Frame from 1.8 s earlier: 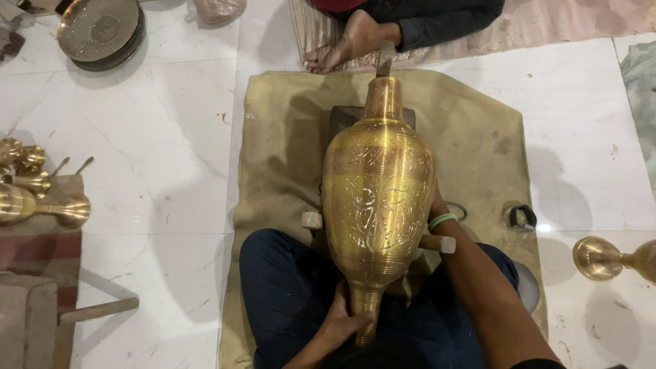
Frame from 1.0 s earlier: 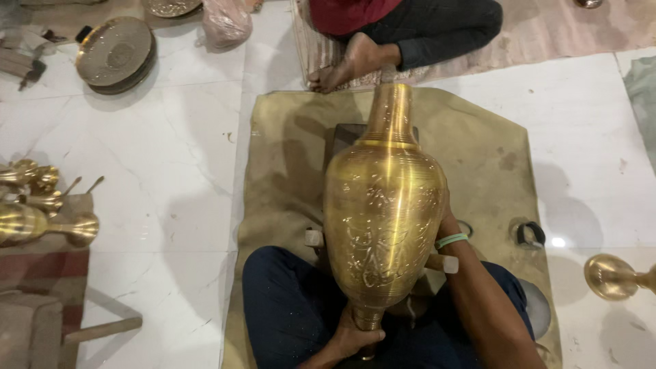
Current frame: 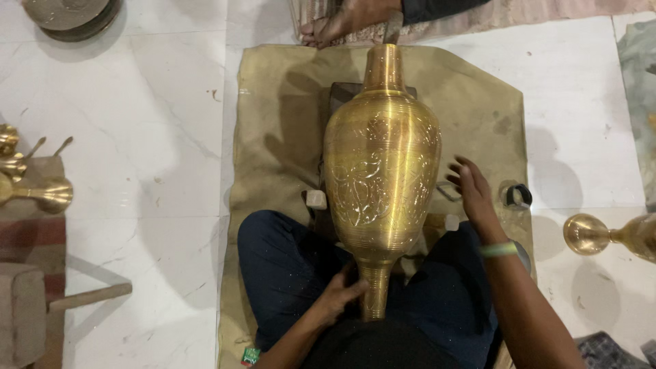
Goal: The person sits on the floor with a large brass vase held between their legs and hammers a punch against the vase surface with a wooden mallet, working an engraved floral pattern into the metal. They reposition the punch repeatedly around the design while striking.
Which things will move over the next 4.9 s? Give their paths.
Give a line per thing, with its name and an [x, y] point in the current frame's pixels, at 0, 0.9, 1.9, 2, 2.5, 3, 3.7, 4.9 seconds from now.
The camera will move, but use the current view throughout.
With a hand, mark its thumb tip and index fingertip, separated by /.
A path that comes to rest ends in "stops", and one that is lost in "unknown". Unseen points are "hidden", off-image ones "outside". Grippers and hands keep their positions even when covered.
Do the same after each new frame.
dark metal punch: hidden [380, 201] [392, 212] [393, 212] [395, 212] [395, 213] [392, 213] [389, 209]
wooden mallet stick: hidden [572, 346] [513, 200] [514, 199] [453, 206] [440, 215] [440, 212] [431, 187]
left hand: [379, 273]/[369, 250] [386, 220]/[379, 189] [395, 227]/[401, 202] [395, 227]/[399, 200] [395, 226]/[399, 203] [396, 225]/[401, 202] [394, 226]/[399, 202] [390, 223]/[394, 197]
right hand: [459, 153]/[451, 143] [539, 324]/[570, 311] [469, 256]/[494, 219] [468, 257]/[488, 216] [477, 268]/[486, 220] [474, 273]/[484, 221] [474, 266]/[485, 212] [476, 249]/[470, 197]

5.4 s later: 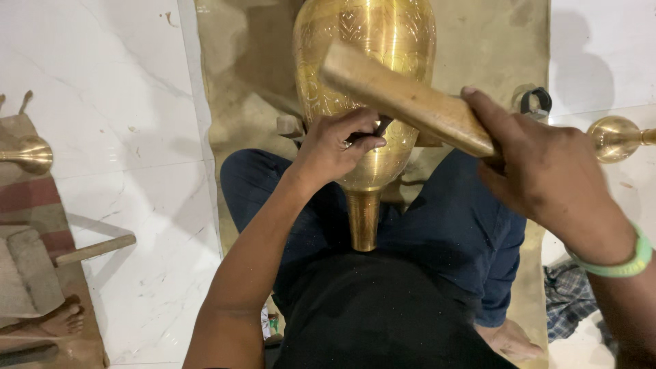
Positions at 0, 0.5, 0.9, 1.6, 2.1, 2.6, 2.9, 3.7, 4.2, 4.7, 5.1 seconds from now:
dark metal punch: [379, 128] [377, 128] [378, 125] [377, 123] [382, 121] [379, 123] [373, 120] [359, 117] [380, 111] [383, 117] [384, 111]
wooden mallet stick: [420, 106] [414, 110] [415, 107] [411, 97] [423, 86] [415, 102] [409, 96] [441, 114] [497, 125] [434, 101] [437, 87]
left hand: [381, 142]/[379, 117] [381, 142]/[380, 114] [381, 140]/[377, 114] [381, 141]/[377, 117] [385, 139]/[381, 111] [381, 137]/[377, 109] [378, 138]/[374, 107] [371, 129]/[362, 107] [388, 124]/[379, 98] [394, 124]/[385, 107] [392, 123]/[384, 108]
right hand: [475, 162]/[463, 98] [475, 161]/[467, 92] [471, 159]/[458, 99] [468, 161]/[462, 89] [488, 146]/[468, 89] [481, 156]/[458, 89] [471, 156]/[458, 81] [491, 182]/[498, 117] [461, 184]/[492, 156] [509, 137]/[508, 74] [500, 138]/[493, 82]

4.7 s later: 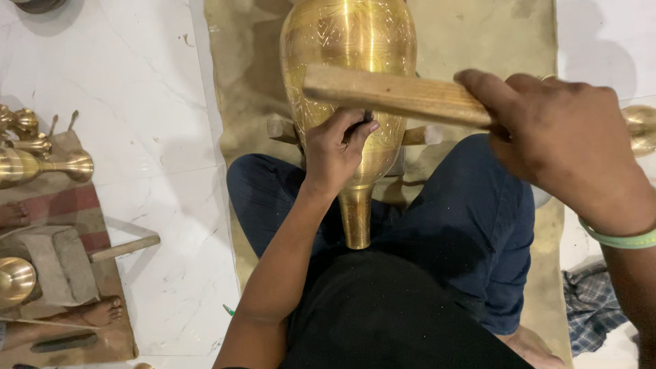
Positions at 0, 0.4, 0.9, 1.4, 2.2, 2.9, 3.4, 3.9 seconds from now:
wooden mallet stick: [410, 98] [410, 84] [403, 98] [406, 81] [405, 94] [472, 69] [405, 101] [405, 101]
right hand: [490, 131]/[477, 67] [479, 131]/[462, 76] [482, 137]/[467, 81] [472, 138]/[468, 69] [475, 140]/[463, 76] [467, 151]/[471, 83] [465, 149]/[456, 89] [469, 154]/[470, 91]

